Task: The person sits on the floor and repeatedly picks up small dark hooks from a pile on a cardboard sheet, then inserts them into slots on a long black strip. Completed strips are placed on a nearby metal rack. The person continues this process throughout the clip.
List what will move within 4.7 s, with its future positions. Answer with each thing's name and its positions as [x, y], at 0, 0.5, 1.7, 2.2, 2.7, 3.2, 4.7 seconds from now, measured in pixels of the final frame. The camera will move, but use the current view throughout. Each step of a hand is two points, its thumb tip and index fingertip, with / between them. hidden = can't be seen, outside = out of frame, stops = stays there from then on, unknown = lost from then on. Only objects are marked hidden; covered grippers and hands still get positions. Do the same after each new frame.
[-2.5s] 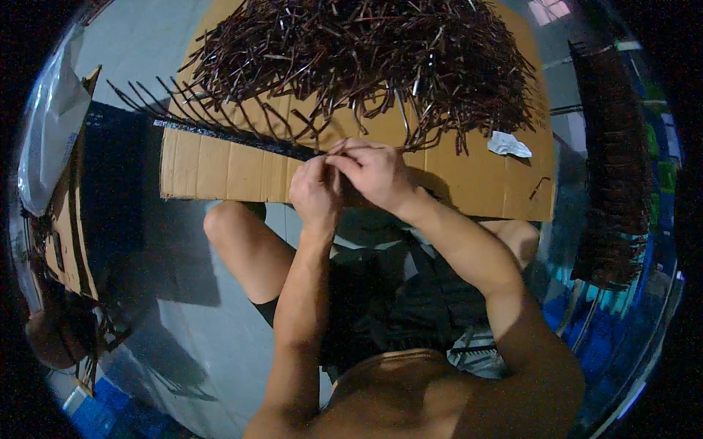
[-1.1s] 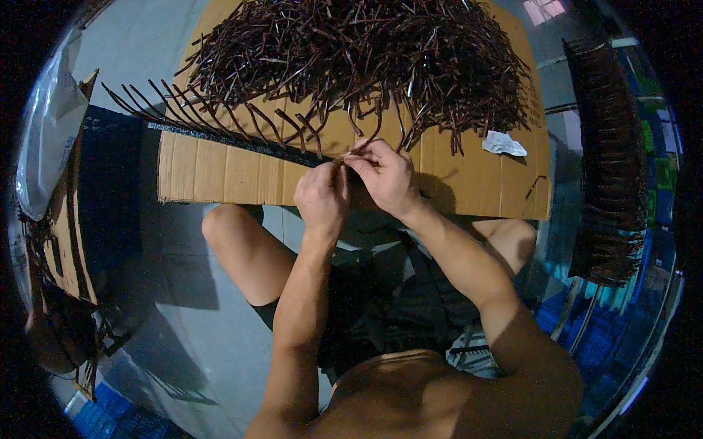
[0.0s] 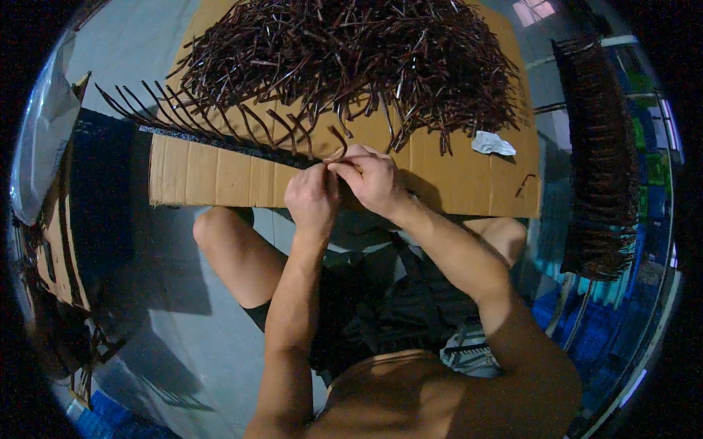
long black slotted strip: [255, 151] [249, 147] [236, 147] stops
small dark curved hook: [342, 145] [290, 130] [286, 126] [290, 126] [289, 129] [287, 132] hidden
small dark curved hook: hidden hidden [322, 154] [361, 148] [373, 140] [367, 137] hidden
left hand: [329, 169]/[324, 170] [304, 163]/[297, 165] [320, 168]/[314, 168] [338, 174]/[333, 170] [337, 172]/[334, 172] [337, 172]/[332, 173] [320, 168]/[312, 168]
right hand: [336, 162]/[338, 156] [387, 90]/[397, 81] [324, 158]/[327, 151] [351, 155]/[349, 149] [348, 159]/[349, 154] [342, 159]/[344, 157] [360, 142]/[354, 131]

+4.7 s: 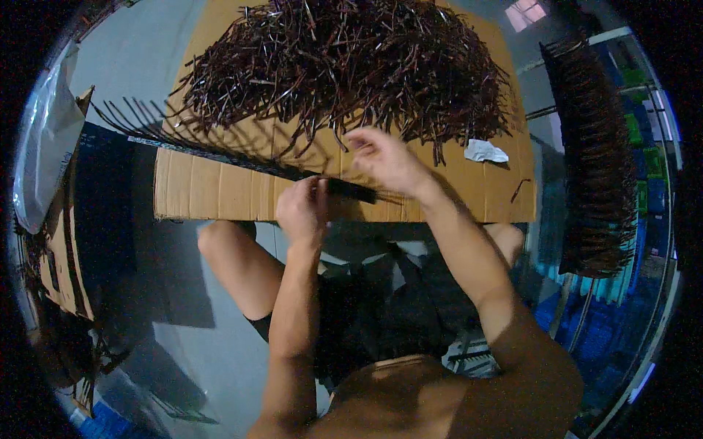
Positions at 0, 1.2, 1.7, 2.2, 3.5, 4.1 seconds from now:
long black slotted strip: [242, 161] [232, 158] [229, 156] [224, 156] stops
small dark curved hook: hidden [370, 152] [372, 169] [326, 167] hidden hidden
small dark curved hook: hidden hidden hidden hidden [361, 126] [352, 154]
right hand: [358, 155]/[351, 144] [379, 139]/[387, 141] [369, 155]/[375, 166] [332, 167]/[334, 161] [368, 132]/[367, 123] [335, 173]/[337, 166]

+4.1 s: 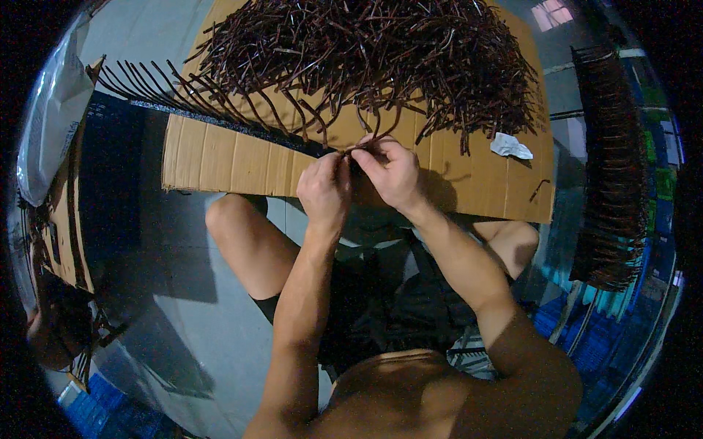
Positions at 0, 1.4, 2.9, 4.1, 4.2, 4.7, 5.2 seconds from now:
long black slotted strip: [237, 127] [237, 128] [360, 161] [567, 272] [558, 251] [585, 269] [587, 257]
small dark curved hook: [376, 134] [398, 144] [516, 229] hidden hidden hidden hidden
left hand: [344, 159]/[338, 154] [361, 167]/[354, 163] [204, 117]/[192, 107] [539, 296]/[542, 290] [545, 293]/[547, 284] [551, 254]/[548, 245] [500, 233]/[495, 238]
right hand: [357, 152]/[359, 146] [367, 158]/[372, 154] [493, 242]/[489, 243] [579, 271]/[580, 267] [574, 268]/[576, 262] [572, 277]/[574, 272] [538, 346]/[546, 350]

